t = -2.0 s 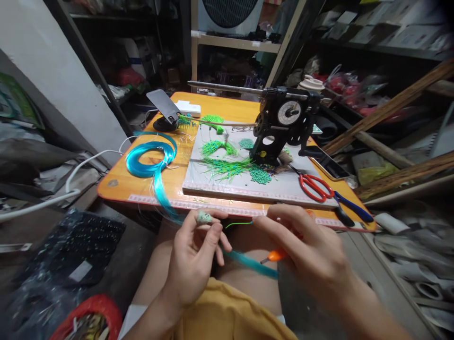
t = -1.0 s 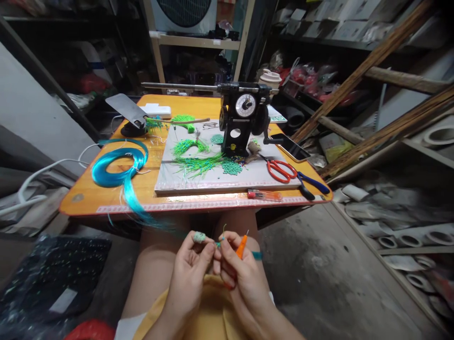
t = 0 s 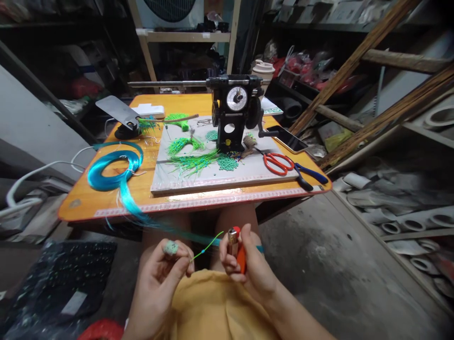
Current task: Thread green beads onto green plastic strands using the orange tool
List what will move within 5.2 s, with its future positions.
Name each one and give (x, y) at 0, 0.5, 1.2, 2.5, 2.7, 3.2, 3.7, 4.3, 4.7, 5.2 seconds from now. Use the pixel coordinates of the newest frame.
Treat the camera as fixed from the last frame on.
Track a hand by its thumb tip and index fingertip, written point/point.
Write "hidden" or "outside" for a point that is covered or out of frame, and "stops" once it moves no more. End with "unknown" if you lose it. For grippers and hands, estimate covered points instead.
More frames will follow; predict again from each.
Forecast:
green plastic strand: (206, 248) (205, 251) (204, 252) (245, 213) (243, 216) (245, 232) (242, 229) (226, 230) (228, 229) (232, 228)
orange needle tool: (242, 258) (239, 256) (246, 250) (257, 232) (251, 234) (255, 239) (251, 237) (241, 237) stops
translucent red lighter: (233, 243) (232, 242) (239, 234) (258, 193) stops
left hand: (186, 253)/(184, 260) (187, 256)/(184, 265) (187, 256)/(183, 264) (205, 237)/(205, 241) (208, 236)/(214, 239) (220, 242)/(217, 264) (220, 239)/(213, 251) (218, 237)/(210, 247) (217, 241)/(210, 248) (218, 242)/(210, 250)
right hand: (237, 223)/(222, 255) (234, 219)/(229, 257) (246, 216)/(227, 234) (238, 221)/(234, 222) (232, 227)/(230, 227) (229, 242)/(229, 241) (228, 235)/(228, 236) (220, 236)/(222, 232) stops

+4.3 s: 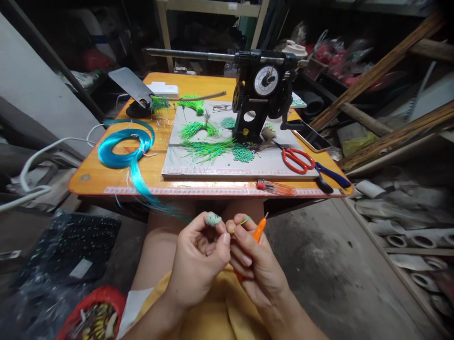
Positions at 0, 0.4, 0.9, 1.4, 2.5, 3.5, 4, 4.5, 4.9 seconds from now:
green plastic strand: (242, 223) (244, 222) (249, 222) (254, 223) (256, 225) (248, 230) (243, 240) (270, 228) (251, 231)
orange needle tool: (258, 232) (257, 233) (258, 233) (264, 237) (266, 243) (267, 248) (272, 251) (282, 245) (269, 248)
left hand: (232, 229)/(222, 237) (230, 232)/(222, 238) (232, 234)/(222, 240) (232, 235)/(223, 239) (221, 245)/(216, 240) (220, 233)/(215, 248) (239, 244)/(234, 252) (231, 249)/(228, 237) (220, 244)/(215, 252)
right hand: (236, 228)/(237, 224) (233, 227)/(234, 226) (232, 227)/(233, 226) (231, 230)/(236, 228) (231, 234)/(237, 225) (258, 221)/(236, 216) (246, 230)/(226, 223) (250, 226)/(234, 225) (235, 237)/(227, 224)

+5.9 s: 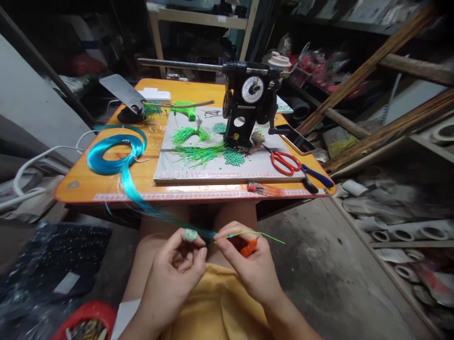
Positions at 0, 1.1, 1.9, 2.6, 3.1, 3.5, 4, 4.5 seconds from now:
green plastic strand: (248, 232) (228, 239) (196, 226) (214, 245) (214, 244) (214, 244) (217, 241) (211, 239)
orange needle tool: (248, 248) (213, 272) (228, 168) (254, 221) (254, 221) (252, 230) (255, 235) (260, 240)
small green bead: hidden hidden hidden (229, 231) (225, 233) (222, 237) (218, 242) hidden
left hand: (208, 250)/(201, 248) (202, 237)/(210, 232) (198, 218)/(194, 226) (213, 243)/(200, 262) (212, 244)/(200, 263) (214, 241)/(204, 254) (218, 242)/(213, 241) (207, 235)/(201, 225)
right hand: (216, 238)/(214, 246) (201, 272)/(192, 274) (224, 169)/(221, 171) (224, 232)/(229, 216) (222, 236)/(227, 218) (212, 250)/(218, 223) (220, 238)/(219, 241) (223, 241)/(227, 229)

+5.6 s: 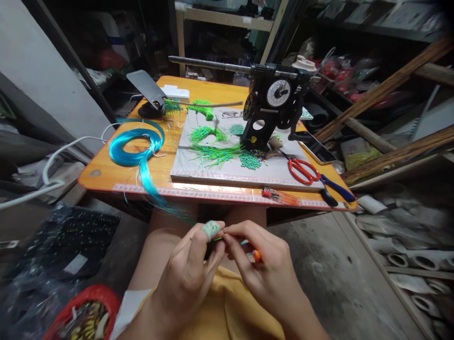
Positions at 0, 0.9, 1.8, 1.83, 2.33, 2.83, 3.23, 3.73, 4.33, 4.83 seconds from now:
green plastic strand: (219, 237) (228, 237) (232, 235) (232, 234) (230, 238) (219, 232) (219, 233) (218, 232) (219, 231) (218, 238)
orange needle tool: (257, 256) (277, 275) (267, 252) (267, 252) (265, 256) (252, 263) (250, 266) (250, 271) (232, 246) (245, 253)
left hand: (216, 244)/(225, 227) (229, 238)/(229, 228) (224, 242)/(235, 243) (224, 242)/(235, 242) (226, 241)/(226, 250) (221, 225)/(215, 233) (221, 227)/(214, 238) (218, 226)/(212, 238) (219, 228)/(213, 236) (222, 240)/(216, 241)
right hand: (229, 239)/(222, 239) (258, 243)/(239, 228) (239, 240)/(236, 247) (240, 240)/(237, 247) (237, 246)/(234, 248) (217, 261)/(214, 260) (214, 266)/(218, 278) (215, 272)/(219, 285) (233, 248)/(224, 263) (234, 252)/(220, 246)

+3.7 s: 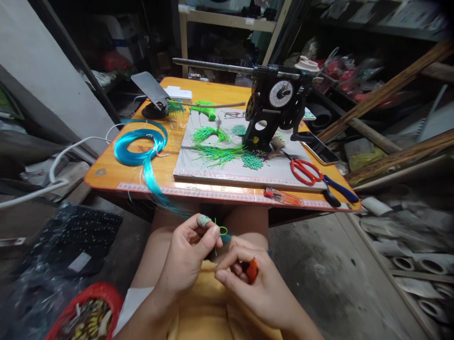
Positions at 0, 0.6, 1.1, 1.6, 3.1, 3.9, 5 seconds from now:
green plastic strand: (220, 231) (221, 230) (220, 237) (224, 235) (218, 235) (216, 224) (232, 236)
orange needle tool: (252, 270) (234, 245) (247, 252) (240, 245) (240, 246) hidden (277, 261)
blue-handled pliers: (336, 191) (336, 191) (336, 191) (336, 191) (336, 191) (336, 191) (263, 250)
left hand: (220, 225)/(214, 237) (221, 227)/(215, 235) (224, 239)/(218, 240) (222, 238)/(220, 245) (218, 235)/(209, 243) (203, 227)/(199, 238) (227, 238)/(217, 255)
right hand: (217, 270)/(221, 283) (235, 247)/(226, 262) (236, 251)/(222, 245) (242, 248)/(226, 237) (231, 245)/(225, 248) unknown

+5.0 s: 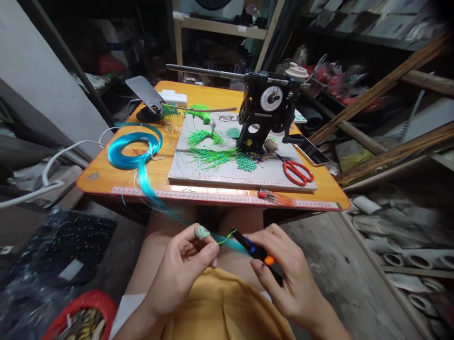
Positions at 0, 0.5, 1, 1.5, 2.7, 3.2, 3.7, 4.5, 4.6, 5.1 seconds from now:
green plastic strand: (226, 238) (220, 237) (221, 234) (225, 225) (225, 232) (224, 231) (216, 219) (221, 230) (223, 233) (225, 241)
orange needle tool: (270, 261) (266, 263) (264, 261) (264, 255) (265, 260) (259, 258) (347, 193) (302, 243) (271, 263) (257, 274)
blue-handled pliers: (254, 250) (248, 250) (248, 245) (249, 239) (249, 245) (245, 246) (336, 185) (331, 189) stops
red-handled scissors: (294, 170) (294, 170) (294, 170) (294, 170) (294, 170) (294, 170) (294, 170) (283, 240) (268, 271) (257, 280)
left hand: (220, 239)/(211, 257) (222, 238)/(222, 243) (222, 235)/(223, 252) (215, 237)/(226, 252) (221, 236)/(219, 251) (218, 245)/(225, 271) (215, 227)/(217, 243) (221, 235)/(221, 260) (224, 239)/(221, 266) (224, 247)/(212, 279)
right hand: (253, 258)/(248, 255) (249, 259)/(248, 262) (246, 255)/(244, 255) (246, 247)/(242, 248) (247, 254)/(242, 254) (243, 252)/(237, 256) (330, 188)/(337, 190) (272, 236)/(263, 220) (248, 267)/(240, 251) (237, 295)/(225, 282)

